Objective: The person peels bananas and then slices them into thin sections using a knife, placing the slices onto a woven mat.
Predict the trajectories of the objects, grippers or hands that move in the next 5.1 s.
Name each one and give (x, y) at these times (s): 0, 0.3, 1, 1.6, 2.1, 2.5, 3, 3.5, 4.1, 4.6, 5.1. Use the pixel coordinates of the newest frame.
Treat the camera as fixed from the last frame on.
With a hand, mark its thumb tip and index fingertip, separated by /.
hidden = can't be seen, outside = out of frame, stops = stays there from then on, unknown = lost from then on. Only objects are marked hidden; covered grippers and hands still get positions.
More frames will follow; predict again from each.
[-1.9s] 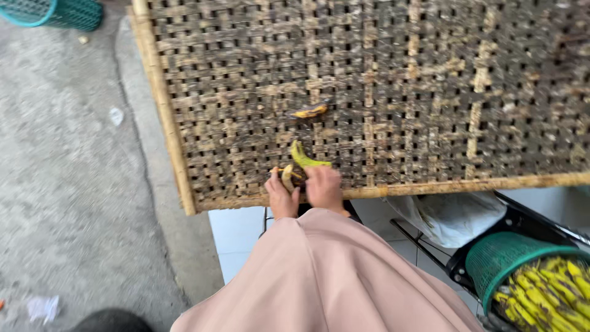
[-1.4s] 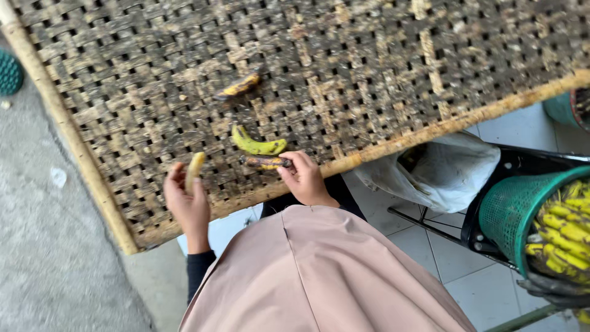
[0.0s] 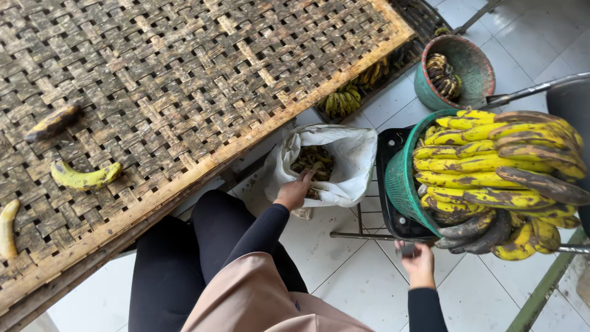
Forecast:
dark overripe banana: (312, 192) (308, 193) (282, 214) (289, 206) (310, 203) (315, 220) (305, 227) (318, 235) stops
kitchen knife: (407, 248) (391, 268) (345, 204) (350, 221) (323, 212) (317, 241) (324, 237) (356, 208) (320, 249) (317, 256) (323, 252)
white plastic sack: (324, 166) (325, 162) (314, 181) (315, 201) (324, 222) stops
left hand: (299, 192)/(312, 170) (297, 190)/(309, 174) (271, 212)/(275, 209) (290, 215)/(290, 199) (302, 186)/(310, 186) (294, 193)/(310, 200) (319, 219)/(306, 203) (312, 217)/(315, 210) (307, 209)/(317, 205) (315, 218)/(319, 202) (314, 218)/(316, 198)
right hand: (421, 236)/(418, 238) (372, 269)/(375, 268) (332, 214)/(338, 209) (340, 239)/(353, 232) (325, 233)/(341, 204) (323, 258)/(334, 226) (327, 255)/(340, 231) (359, 227)/(364, 213) (336, 263)/(334, 234) (323, 275)/(330, 237) (329, 269)/(326, 245)

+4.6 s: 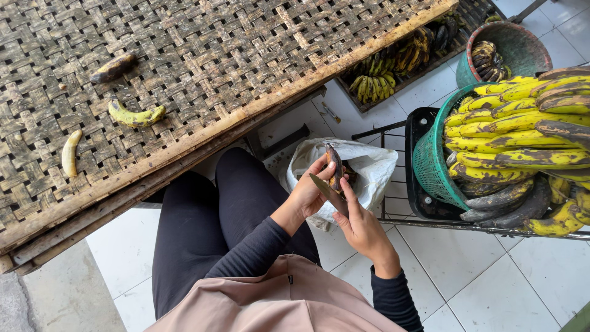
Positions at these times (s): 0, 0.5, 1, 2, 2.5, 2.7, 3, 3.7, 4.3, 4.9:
dark overripe banana: (336, 166) (333, 167) (322, 197) (339, 180) (318, 174) (305, 170) (313, 170) (312, 170) (315, 179) (313, 187)
kitchen knife: (329, 194) (335, 188) (394, 148) (366, 165) (392, 162) (351, 161) (321, 198) (311, 198) (314, 191) (317, 177)
left hand: (331, 162)/(337, 152) (330, 163)/(334, 148) (319, 190)/(338, 185) (341, 174)/(336, 162) (312, 163)/(321, 152) (300, 148)/(312, 145) (302, 143)/(312, 136) (299, 142)/(317, 136) (302, 146)/(324, 143) (303, 155)/(326, 150)
right hand: (334, 212)/(344, 177) (340, 206)/(339, 181) (391, 159)/(392, 138) (350, 178)/(346, 182) (371, 170)/(365, 175) (350, 180)/(364, 161) (328, 213)/(328, 182) (320, 212)/(324, 181) (322, 204)/(327, 174) (321, 193)/(327, 165)

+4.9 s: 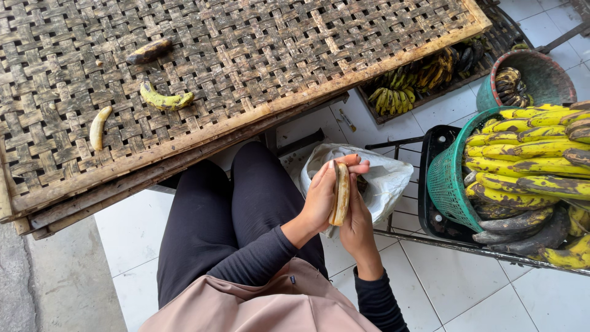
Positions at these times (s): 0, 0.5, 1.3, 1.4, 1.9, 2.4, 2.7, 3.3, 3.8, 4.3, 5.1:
dark overripe banana: (340, 194) (328, 188) (94, 133) stops
yellow-green banana: (165, 101) (165, 101) (156, 94) (162, 85) (319, 173) (350, 175) (356, 174) (331, 132) (351, 155) (347, 188) (351, 180)
kitchen knife: (342, 184) (344, 174) (362, 169) (363, 174) (332, 168) (340, 168) (377, 148) (379, 187) (396, 178) (393, 177) (390, 176)
left hand: (332, 161)/(356, 158) (341, 179)/(343, 169) (178, 104)/(169, 81) (181, 90)/(168, 72) (329, 183)/(326, 140) (343, 183)/(348, 156) (349, 179)/(356, 156) (330, 136)/(319, 115) (348, 149)/(350, 146) (344, 194)/(355, 175) (359, 185)/(358, 169)
right hand: (344, 200)/(353, 173) (342, 192)/(360, 161) (356, 187)/(380, 166) (358, 193)/(380, 172) (337, 188)/(350, 153) (338, 184)/(361, 166) (374, 171)/(368, 170) (392, 181)/(370, 193) (371, 177)/(372, 172) (400, 184)/(402, 183) (367, 185)/(364, 186)

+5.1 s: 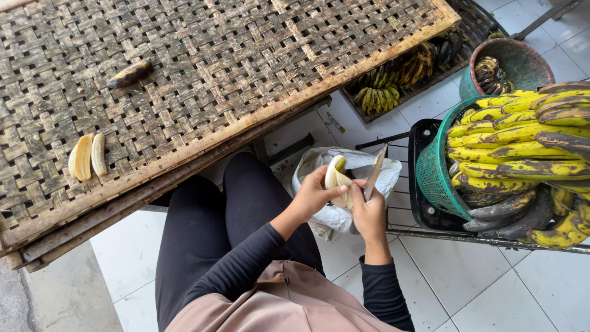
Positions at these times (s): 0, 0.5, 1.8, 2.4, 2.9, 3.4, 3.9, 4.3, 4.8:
yellow-green banana: (336, 181) (344, 185) (306, 157) (301, 159) (300, 162) (315, 178) (324, 193) (303, 184) (136, 110)
kitchen knife: (374, 173) (381, 176) hidden (314, 192) (311, 189) (316, 211) (322, 234) (322, 167) (363, 150)
left hand: (344, 185)/(343, 170) (346, 183)/(347, 173) (288, 128)/(296, 120) (281, 129)/(289, 117) (281, 131)/(296, 121) (296, 141)/(319, 138) (315, 154)/(334, 152) (292, 150)/(321, 141) (144, 122)/(138, 112)
right hand: (353, 185)/(351, 185) (360, 187)/(356, 187) (334, 207)/(339, 175) (322, 208)/(321, 178) (320, 206)/(320, 176) (327, 201)/(328, 170) (334, 195)/(336, 165) (329, 192)/(332, 159) (359, 178)/(377, 148)

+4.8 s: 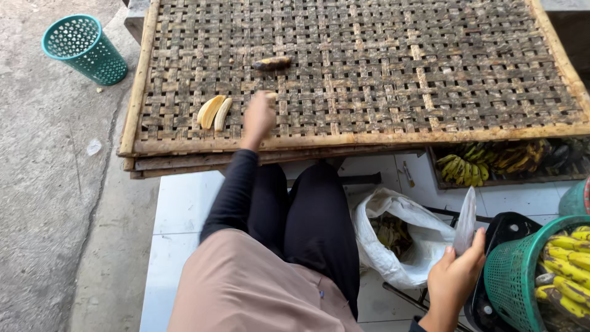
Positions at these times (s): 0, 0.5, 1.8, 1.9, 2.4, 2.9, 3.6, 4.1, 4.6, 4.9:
yellow-green banana: (270, 96) (226, 106) stops
dark banana with yellow patch: (273, 63) (270, 58) (429, 240) (429, 241) (413, 246) (412, 242) (421, 235) (392, 204) (414, 225) (411, 221)
kitchen knife: (466, 222) (435, 229) (423, 237) (425, 236) (448, 234) (445, 226) (458, 230) (447, 234) (427, 238) (425, 235)
left hand: (266, 106)/(266, 96) (273, 68)/(277, 43) (419, 216)/(427, 226) (421, 225)/(428, 233) (405, 240)/(418, 242) (409, 232)/(414, 224) (416, 238)/(421, 222) (383, 189)/(389, 184) (405, 213)/(408, 208) (407, 216)/(405, 202)
right hand: (447, 247)/(484, 229) (425, 250)/(455, 234) (420, 252)/(447, 237) (422, 251)/(443, 237) (448, 249)/(448, 242) (423, 239)/(426, 231) (431, 235)/(425, 235) (439, 247)/(439, 246) (416, 242)/(422, 245) (413, 242)/(419, 246)

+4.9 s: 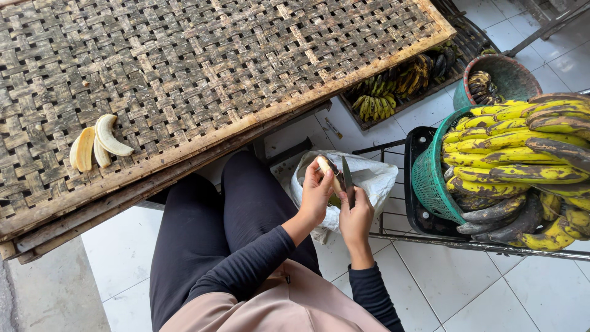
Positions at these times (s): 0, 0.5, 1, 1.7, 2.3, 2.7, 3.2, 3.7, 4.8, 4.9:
dark banana with yellow patch: (329, 174) (324, 176) (335, 173) (310, 162) (321, 176) (323, 186) (327, 195) (316, 184) (328, 179) (328, 179)
kitchen knife: (348, 181) (347, 184) (374, 182) (414, 184) (330, 178) (383, 171) (348, 167) (351, 187) (331, 205) (331, 205)
left hand: (330, 170)/(325, 159) (319, 168)/(315, 158) (336, 182)/(327, 156) (296, 157)/(293, 140) (301, 159)/(325, 151) (316, 163)/(333, 160) (321, 166)/(340, 166) (312, 157)/(322, 153) (315, 151)/(332, 145) (315, 151)/(333, 145)
right hand: (341, 191)/(347, 192) (338, 191)/(343, 185) (353, 186)/(356, 181) (388, 190)/(384, 191) (329, 188)/(336, 181) (364, 179)/(369, 179) (341, 180)/(343, 178) (350, 197)/(359, 185) (333, 216)/(336, 188) (333, 216)/(336, 188)

